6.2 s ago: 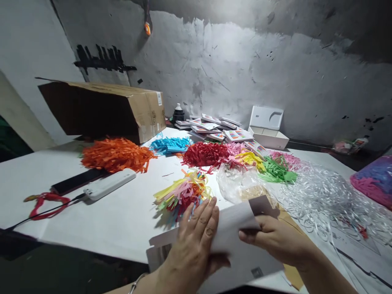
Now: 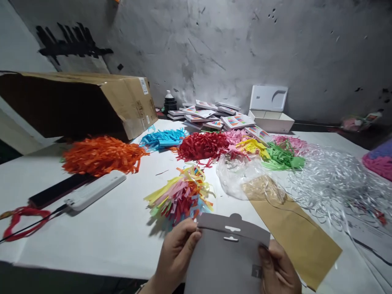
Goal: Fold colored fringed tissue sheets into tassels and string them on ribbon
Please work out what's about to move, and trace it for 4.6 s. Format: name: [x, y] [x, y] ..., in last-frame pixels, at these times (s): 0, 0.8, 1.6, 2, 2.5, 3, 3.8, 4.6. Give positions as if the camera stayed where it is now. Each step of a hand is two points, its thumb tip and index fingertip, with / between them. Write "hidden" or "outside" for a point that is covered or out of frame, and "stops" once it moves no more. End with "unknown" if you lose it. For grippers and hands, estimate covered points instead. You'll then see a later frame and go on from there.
white printed tassel packaging box: [228, 263] [222, 263] [217, 282] [219, 289] [220, 283] [221, 280] [222, 284] [224, 285]
left hand: [198, 235]/[201, 242] [200, 231]/[212, 227] [209, 241]/[215, 244] [210, 236]/[219, 227] [212, 227]/[220, 213] [217, 223]/[223, 209] [216, 223]/[219, 222] [212, 227]/[218, 225]
right hand: [261, 249]/[260, 256] [259, 243]/[252, 254] [234, 248]/[226, 238] [234, 256]/[218, 228] [233, 233]/[222, 222] [235, 226]/[229, 222] [234, 240]/[248, 252] [269, 237]/[249, 244]

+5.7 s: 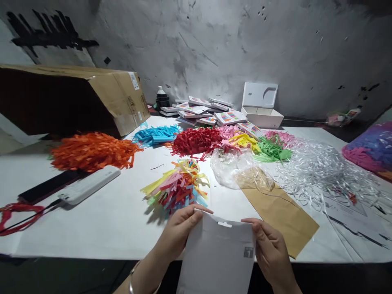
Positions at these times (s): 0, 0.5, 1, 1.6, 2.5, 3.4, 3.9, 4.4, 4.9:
white printed tassel packaging box: [217, 261] [196, 214] [210, 197] [210, 197] [210, 197] [210, 197] [210, 197] [210, 197] [207, 199]
brown sticker backing sheet: [280, 212] [280, 212] [273, 222] [269, 223] [281, 227] [278, 217] [279, 214] [278, 215] [274, 205]
left hand: [205, 212]/[208, 217] [194, 157]/[189, 155] [260, 237]/[269, 222] [252, 251]/[262, 238] [270, 232]/[269, 235] [263, 220]/[265, 232] [264, 216]/[270, 226] [261, 212]/[266, 222] [208, 193]/[208, 181]
right hand: [253, 224]/[240, 227] [273, 220]/[269, 205] unknown

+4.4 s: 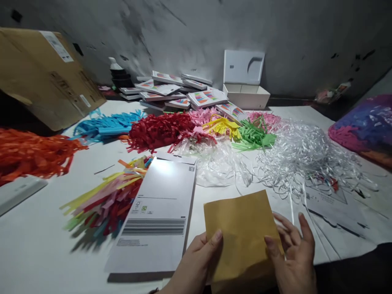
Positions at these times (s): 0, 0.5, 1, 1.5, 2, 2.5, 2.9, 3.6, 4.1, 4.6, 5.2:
white printed tassel packaging box: [159, 211] [159, 214] [167, 201] [134, 270] outside outside outside outside [96, 292] outside [70, 221]
multicolored tissue tassel bundle: [107, 202] [107, 202] [107, 202] [107, 202] [107, 202] [107, 202] [107, 202] [107, 202] [107, 202] [107, 202] [127, 172]
brown sticker backing sheet: [243, 241] [219, 281] stops
left hand: [226, 229]/[235, 235] [154, 210]/[158, 191] [129, 227]/[131, 199] [94, 238]/[129, 219] [112, 265]/[129, 261] [121, 266]/[137, 258] [118, 266]/[138, 257] [110, 268]/[149, 233] outside/[52, 224] unknown
right hand: [272, 237]/[296, 217] [250, 188]/[269, 165] [185, 199]/[213, 172] unknown

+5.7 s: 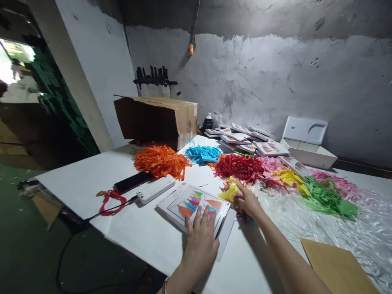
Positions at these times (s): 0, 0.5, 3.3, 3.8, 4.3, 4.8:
white printed tassel packaging box: [195, 209] [203, 206] [263, 256] [261, 281] outside outside
multicolored tissue tassel bundle: [240, 198] [249, 251] hidden hidden [260, 291] outside
left hand: [214, 234]/[216, 213] [216, 222]/[220, 208] unknown
right hand: [235, 194]/[235, 184] [255, 258]/[236, 249] [279, 280]/[283, 254] unknown

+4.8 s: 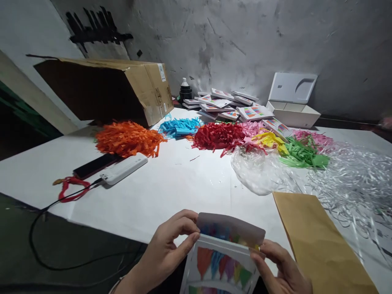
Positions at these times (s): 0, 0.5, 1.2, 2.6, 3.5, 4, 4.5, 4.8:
white printed tassel packaging box: [222, 265] [221, 272] [221, 271] [219, 266] [223, 268] [227, 266] [220, 272] [235, 274]
left hand: [195, 232]/[197, 236] [207, 240]/[215, 241] [216, 247]/[213, 247] [214, 240]/[221, 238] [214, 242]/[220, 236] [228, 254]/[224, 221] [220, 245]/[216, 212] [223, 253]/[229, 249]

